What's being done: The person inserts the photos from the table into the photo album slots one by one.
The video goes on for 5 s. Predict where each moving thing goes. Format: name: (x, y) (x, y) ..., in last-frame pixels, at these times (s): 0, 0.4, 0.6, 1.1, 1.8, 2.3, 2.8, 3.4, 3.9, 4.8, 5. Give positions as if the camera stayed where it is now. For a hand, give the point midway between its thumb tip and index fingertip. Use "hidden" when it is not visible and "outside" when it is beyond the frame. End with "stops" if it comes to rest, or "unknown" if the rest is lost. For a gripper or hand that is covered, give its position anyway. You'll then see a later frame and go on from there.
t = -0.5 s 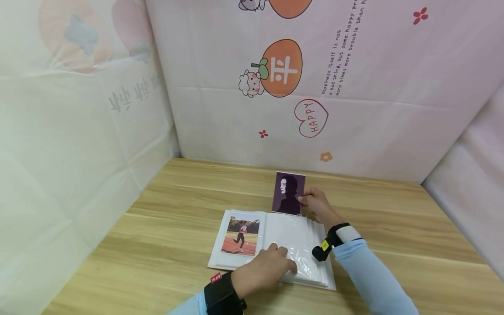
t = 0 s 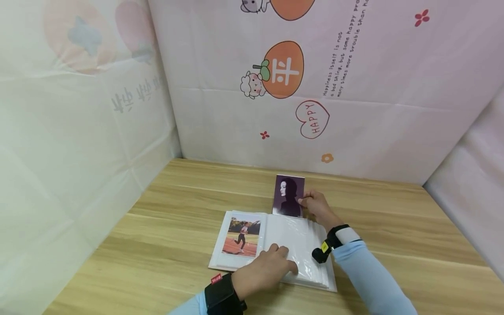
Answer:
dark purple portrait photo: (288, 196) (289, 195) (289, 196) (289, 196) (288, 193) (290, 192) (291, 196) (293, 198) (294, 200) (291, 205) (290, 207)

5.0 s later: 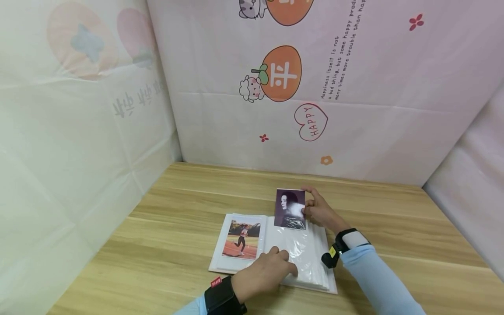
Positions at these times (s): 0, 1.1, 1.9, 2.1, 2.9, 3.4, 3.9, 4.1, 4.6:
dark purple portrait photo: (290, 209) (291, 221) (290, 229) (291, 231) (289, 235) (288, 241) stops
right hand: (308, 200) (310, 207) (306, 210) (306, 211) (303, 217) (302, 220) (302, 222) (304, 218) (314, 223)

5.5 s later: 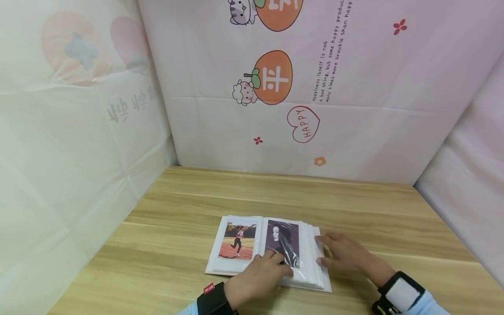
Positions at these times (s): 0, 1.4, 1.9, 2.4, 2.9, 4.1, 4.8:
white photo album: (268, 253) (268, 253) (268, 253) (270, 252) (270, 250) (276, 248) (290, 250)
left hand: (289, 278) (236, 254) (230, 249) (225, 245) (222, 239) (237, 236) (272, 242)

